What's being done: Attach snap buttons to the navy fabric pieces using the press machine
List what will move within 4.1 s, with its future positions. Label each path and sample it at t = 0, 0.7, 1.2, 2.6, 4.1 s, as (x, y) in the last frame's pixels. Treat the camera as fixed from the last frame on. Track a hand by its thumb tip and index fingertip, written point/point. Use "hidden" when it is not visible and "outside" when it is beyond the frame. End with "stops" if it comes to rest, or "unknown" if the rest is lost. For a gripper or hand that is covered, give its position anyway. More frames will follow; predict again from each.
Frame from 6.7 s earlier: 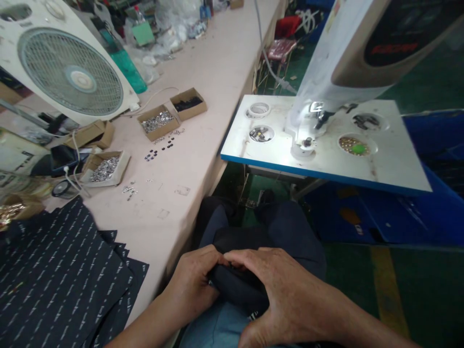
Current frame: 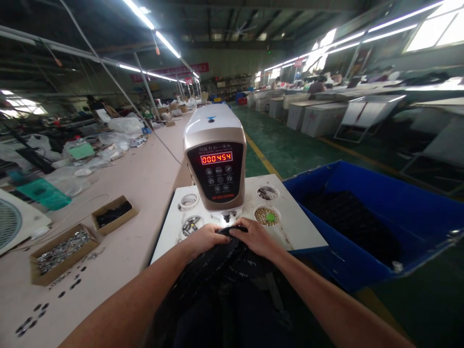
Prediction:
left hand: (231, 242)/(232, 241) (228, 227)/(231, 224) (227, 228)/(227, 230) (181, 251)/(178, 236) unknown
right hand: (232, 231)/(232, 230) (231, 218)/(230, 220) (231, 220)/(231, 222) (244, 219)/(243, 218) outside

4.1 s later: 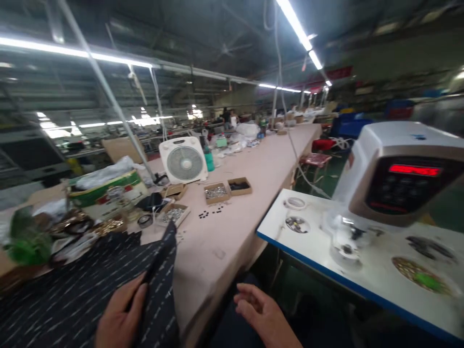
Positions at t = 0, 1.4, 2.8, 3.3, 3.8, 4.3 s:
navy printed fabric piece: (149, 295) outside (239, 289) (247, 299) (256, 310) (264, 320)
small black snap button: hidden hidden hidden hidden (220, 210) (236, 254)
left hand: (150, 296)/(153, 281) (237, 310)/(237, 291) (238, 307)/(231, 307) unknown
right hand: (242, 302)/(237, 288) (245, 304)/(249, 309) (243, 289)/(238, 277) (224, 215)/(223, 216) (225, 209)/(223, 211) (238, 258)/(237, 256)

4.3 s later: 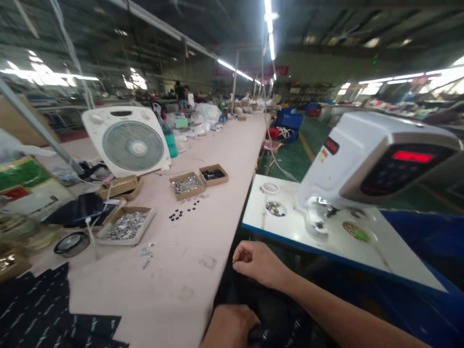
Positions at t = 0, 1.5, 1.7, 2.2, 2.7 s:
navy printed fabric piece: (272, 324) outside outside outside outside
left hand: outside/(258, 344) outside outside outside outside
right hand: (237, 266)/(235, 264) outside outside outside/(262, 343) outside/(269, 345)

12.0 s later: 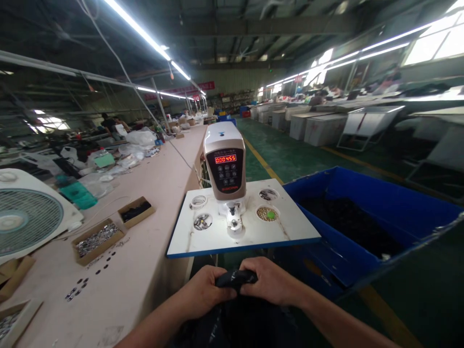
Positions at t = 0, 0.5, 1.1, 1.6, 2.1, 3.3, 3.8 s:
navy printed fabric piece: (232, 311) (233, 284) (234, 263) (234, 264) (237, 266) hidden hidden
left hand: (236, 297)/(227, 296) (240, 252)/(240, 254) (235, 221)/(235, 223) (234, 220)/(233, 222) (231, 222)/(227, 220) outside unknown
right hand: (240, 291)/(241, 284) (240, 242)/(241, 248) (235, 214)/(235, 218) (234, 213)/(235, 216) (236, 214)/(237, 212) unknown

